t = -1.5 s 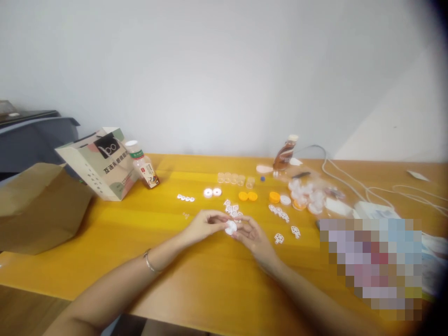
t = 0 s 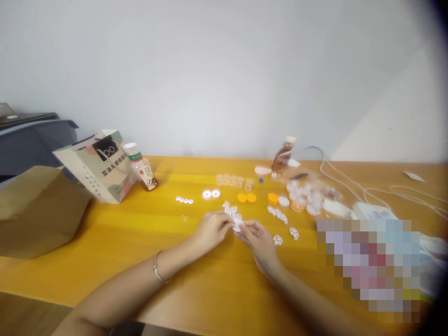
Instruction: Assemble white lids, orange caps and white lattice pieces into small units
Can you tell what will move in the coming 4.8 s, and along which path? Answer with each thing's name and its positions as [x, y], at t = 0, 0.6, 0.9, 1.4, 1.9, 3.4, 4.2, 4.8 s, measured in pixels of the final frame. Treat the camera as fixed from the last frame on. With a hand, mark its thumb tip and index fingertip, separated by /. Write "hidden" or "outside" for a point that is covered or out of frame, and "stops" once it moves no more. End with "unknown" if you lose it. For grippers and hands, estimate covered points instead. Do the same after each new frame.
orange cap: [242, 197] [242, 197] [242, 197] [242, 197] [242, 197] [230, 223] [231, 224] [230, 229]
left hand: [232, 224]/[236, 226] [232, 224]/[233, 226] [234, 225]/[233, 218] [233, 212]/[233, 210] [244, 201]/[245, 195] [233, 231]/[234, 218] [232, 229]/[235, 218] [234, 234]/[233, 227]
right hand: [240, 224]/[244, 226] [239, 225]/[243, 226] [239, 225]/[242, 223] [236, 229]/[239, 218] [236, 229]/[238, 218] [235, 233]/[234, 220] [234, 234]/[234, 221] [235, 236]/[232, 224]

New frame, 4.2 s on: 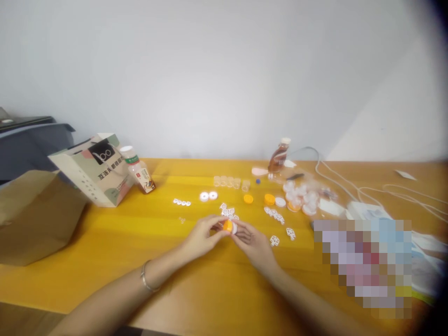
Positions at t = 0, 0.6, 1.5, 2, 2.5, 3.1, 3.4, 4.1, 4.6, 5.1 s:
white round lid: [233, 228] [232, 232] [231, 238] [229, 237] [227, 233] [227, 232] [229, 231] [230, 233] [231, 232] [231, 227]
orange cap: [227, 226] [227, 230] [226, 236] [226, 233] [209, 241] [211, 252] [211, 252] hidden hidden hidden
left hand: [229, 231]/[232, 220] [231, 235]/[230, 228] [231, 243]/[231, 237] [230, 236]/[227, 236] [210, 247]/[214, 242] [220, 241]/[222, 230] [224, 235]/[225, 234] [228, 236]/[228, 233] [227, 238]/[229, 238] [225, 234]/[230, 229]
right hand: [231, 235]/[231, 222] [232, 238]/[229, 225] [233, 243]/[227, 230] [226, 244]/[225, 230] [227, 240]/[227, 227] [229, 238]/[226, 224] [230, 237]/[228, 221] [231, 232]/[233, 230] [234, 229]/[236, 229] [232, 232]/[232, 222]

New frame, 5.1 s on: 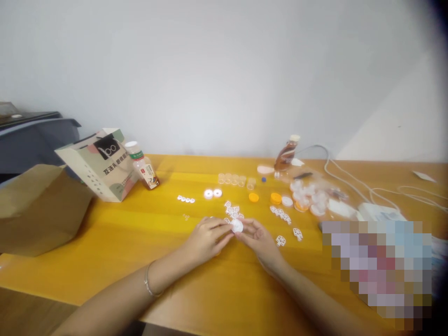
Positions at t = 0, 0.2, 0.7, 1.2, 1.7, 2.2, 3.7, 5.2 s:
white round lid: [237, 226] [238, 225] [236, 227] [236, 231] [236, 236] [236, 240] hidden hidden
orange cap: hidden [215, 248] [223, 224] [230, 229] [232, 233] [232, 238] [227, 260] [226, 260]
white lattice piece: [281, 241] [281, 241] [281, 241] [281, 241] [281, 241] [281, 241] [278, 237] [238, 223]
left hand: [230, 233]/[235, 228] [222, 257]/[227, 243] [222, 226]/[228, 218] [232, 236]/[236, 224] [231, 240]/[235, 228] [231, 244]/[234, 236] [225, 264]/[228, 255] [226, 227]/[233, 222]
right hand: [237, 231]/[238, 221] [238, 230]/[239, 219] [236, 234]/[237, 223] [234, 239]/[233, 226] [237, 241]/[233, 229] [237, 244]/[230, 228] [271, 238]/[281, 238] [241, 226]/[243, 225]

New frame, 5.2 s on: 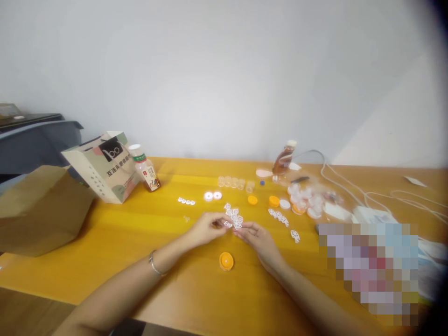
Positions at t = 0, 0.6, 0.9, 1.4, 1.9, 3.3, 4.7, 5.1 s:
left hand: [225, 228]/[232, 224] [231, 231]/[235, 225] [233, 233]/[239, 228] [234, 231]/[241, 226] [232, 229]/[238, 229] [229, 226]/[230, 225] [234, 226]/[238, 223] [235, 228]/[236, 225]

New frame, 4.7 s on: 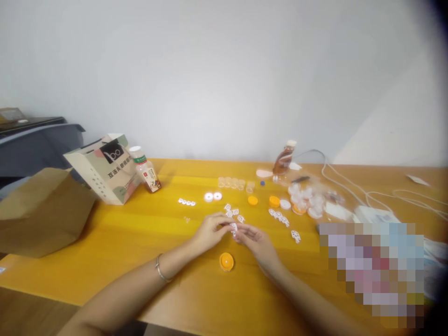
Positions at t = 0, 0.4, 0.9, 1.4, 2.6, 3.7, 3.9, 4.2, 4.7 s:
orange cap: [226, 261] [226, 261] [226, 261] [231, 245] [232, 244] [237, 235] [239, 233] stops
white lattice piece: [234, 230] [234, 231] [224, 222] [228, 238] [231, 241] [235, 230] [237, 228] stops
small white lattice piece: [233, 228] [233, 229] [223, 221] [227, 237] [229, 240] [234, 230] [236, 228] stops
clear plastic cover: [221, 182] [221, 182] [221, 182] [221, 182] [221, 182] [223, 182] [221, 182] [224, 209] [231, 218]
left hand: [234, 227]/[238, 223] [236, 228]/[236, 225] [224, 220]/[225, 218] [231, 238]/[233, 238] [231, 245]/[232, 245] [224, 183]/[224, 179] [223, 184]/[221, 176] [225, 209]/[224, 200] [232, 225]/[232, 213]
right hand: [237, 232]/[234, 225] [236, 232]/[234, 227] [227, 269]/[230, 248] [230, 248]/[230, 244] [230, 249]/[231, 245] [235, 243]/[234, 229] [236, 239]/[236, 228] [238, 234]/[238, 223] [236, 237]/[235, 224]

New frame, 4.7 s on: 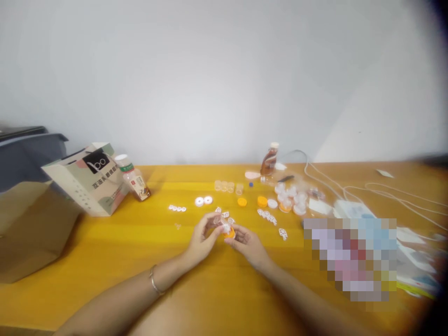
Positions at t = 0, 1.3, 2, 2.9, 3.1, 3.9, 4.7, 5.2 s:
white round lid: hidden hidden [227, 252] [229, 254] [229, 241] [231, 241] hidden hidden
orange cap: [230, 233] [231, 236] [226, 248] [228, 249] [229, 236] [231, 235] [235, 232] [289, 212]
white lattice piece: [227, 228] [228, 230] [226, 239] [227, 239] [229, 227] [228, 227] [234, 227] hidden
clear plastic cover: [218, 220] [224, 228] [225, 236] [225, 237] [228, 224] [226, 226] [233, 226] [289, 207]
left hand: [221, 228]/[221, 216] [228, 231]/[226, 225] [224, 237]/[231, 230] [222, 231]/[232, 224] [221, 224]/[228, 215] [232, 235]/[234, 234] [232, 248]/[230, 216] [228, 309]/[238, 262]
right hand: [226, 239]/[224, 226] [226, 239]/[222, 230] [233, 246]/[227, 246] [233, 242]/[225, 243] [235, 232]/[230, 234] [238, 230]/[237, 233] [232, 232]/[230, 221] [283, 210]/[288, 204]

